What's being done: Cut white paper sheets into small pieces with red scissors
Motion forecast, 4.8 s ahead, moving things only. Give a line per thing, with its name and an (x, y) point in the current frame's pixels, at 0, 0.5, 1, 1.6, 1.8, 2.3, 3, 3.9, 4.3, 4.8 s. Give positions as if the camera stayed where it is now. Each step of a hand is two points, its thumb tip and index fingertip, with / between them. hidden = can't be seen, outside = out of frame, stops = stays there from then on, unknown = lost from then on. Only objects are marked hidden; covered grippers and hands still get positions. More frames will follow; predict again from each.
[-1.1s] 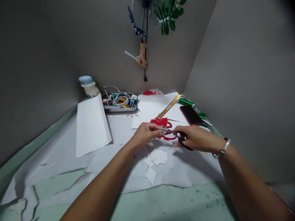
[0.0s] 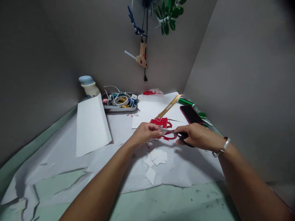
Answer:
black-handled scissors: (178, 134) (177, 134) (177, 130) (180, 133) (184, 124) (183, 131) (175, 140) (172, 147) (175, 147) (173, 148)
small white paper piece: (163, 131) (163, 131) (163, 132) (163, 130) (163, 130) (167, 117) (151, 136) (149, 137) (151, 139) (152, 142)
left hand: (164, 134)/(164, 134) (164, 135)/(164, 134) (163, 134)/(162, 135) (163, 133)/(163, 133) (164, 133)/(163, 133) (168, 126)/(166, 125) (151, 138)/(151, 139) (149, 138)/(149, 140) (151, 140)/(151, 142) (152, 144)/(153, 146)
right hand: (178, 142)/(173, 137) (176, 142)/(172, 136) (173, 141)/(173, 133) (177, 144)/(176, 136) (177, 134)/(178, 130) (169, 144)/(170, 131) (169, 147)/(166, 137) (168, 157)/(166, 149) (171, 159)/(171, 154) (170, 161)/(172, 156)

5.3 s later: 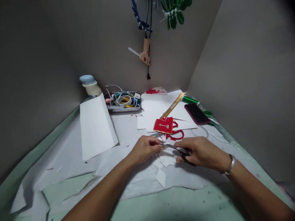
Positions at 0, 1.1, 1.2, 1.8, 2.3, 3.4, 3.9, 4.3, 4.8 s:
black-handled scissors: (180, 151) (180, 151) (180, 151) (179, 151) (179, 150) (177, 145) (185, 158) (177, 143) (184, 136)
small white paper piece: (164, 146) (164, 146) (164, 146) (165, 147) (164, 147) (158, 140) hidden hidden hidden
left hand: (164, 148)/(165, 149) (164, 148)/(164, 150) (165, 148)/(165, 150) (165, 150)/(166, 150) (165, 150)/(166, 150) (158, 135)/(158, 139) (187, 143)/(188, 143) (163, 138)/(164, 142) (168, 145)/(168, 146)
right hand: (178, 160)/(178, 153) (178, 158)/(179, 154) (177, 158)/(179, 153) (177, 158)/(179, 154) (177, 158)/(180, 155) (173, 152)/(171, 146) (174, 152)/(171, 145) (173, 150)/(171, 144) (176, 143)/(175, 136)

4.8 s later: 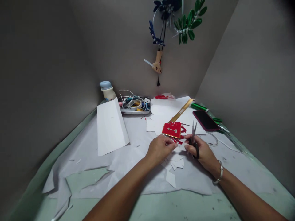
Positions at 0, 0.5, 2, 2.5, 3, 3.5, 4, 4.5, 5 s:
black-handled scissors: (193, 140) (193, 132) (182, 134) (184, 133) (196, 128) (190, 130) (186, 132) (184, 133) (182, 133)
red card with white back: (172, 130) (172, 130) (165, 131) (164, 128) (155, 115) (161, 132) (162, 129) (159, 128) (162, 127)
left hand: (177, 147)/(176, 148) (150, 127)/(147, 121) (173, 144)/(162, 131) (169, 136)/(163, 134) (150, 119)/(150, 118) (155, 133)/(156, 133) (174, 140)/(173, 139) (167, 139)/(164, 137) (168, 138)/(167, 137)
right hand: (185, 146)/(184, 139) (188, 138)/(187, 131) (176, 136)/(177, 132) (177, 135)/(178, 131) (186, 129)/(189, 126) (181, 132)/(183, 128) (176, 135)/(179, 131) (175, 136)/(177, 132) (174, 137)/(176, 134)

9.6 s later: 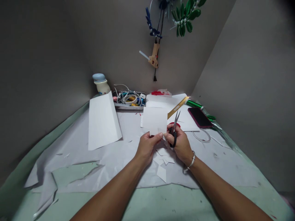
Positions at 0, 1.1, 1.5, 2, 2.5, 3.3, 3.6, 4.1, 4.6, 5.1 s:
black-handled scissors: (174, 130) (175, 129) (183, 140) (176, 142) (175, 141) (176, 141) (175, 141) (175, 141) (176, 141) (183, 143)
red card with white back: (156, 121) (153, 121) (154, 120) (157, 121) (158, 121) (158, 122) (158, 122) (159, 123) (160, 124) (168, 126)
left hand: (164, 134)/(163, 132) (160, 132)/(158, 131) (160, 133)/(158, 129) (161, 133)/(158, 130) (161, 134)/(158, 132) (162, 135)/(159, 130) (162, 134)/(158, 128) (163, 135)/(159, 129) (164, 136)/(160, 129) (168, 143)/(167, 135)
right hand: (165, 134)/(167, 129) (166, 131)/(166, 128) (177, 146)/(178, 147) (174, 150)/(171, 150) (172, 149)/(171, 148) (174, 150)/(173, 149) (173, 150)/(173, 150) (172, 149)/(173, 150) (174, 150)/(174, 151) (183, 154)/(179, 150)

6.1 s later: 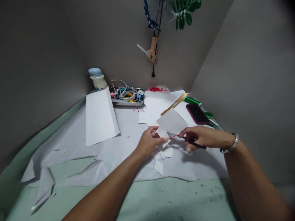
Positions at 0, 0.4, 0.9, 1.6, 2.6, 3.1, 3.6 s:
black-handled scissors: (185, 138) (189, 127) (169, 128) (174, 126) (184, 138) (188, 138) (187, 135)
red card with white back: (171, 123) (162, 120) (160, 120) (172, 114) (170, 118) (176, 123) (178, 125)
left hand: (168, 140)/(162, 129) (163, 133)/(157, 124) (165, 134)/(157, 124) (165, 132)/(165, 127) (158, 128)/(159, 129) (162, 131)/(163, 131) (164, 132)/(164, 132)
right hand: (188, 152)/(180, 140) (185, 139)/(181, 131) (168, 135)/(165, 127) (166, 130)/(170, 124) (183, 147)/(173, 140) (189, 149)/(180, 143) (188, 147)/(180, 138)

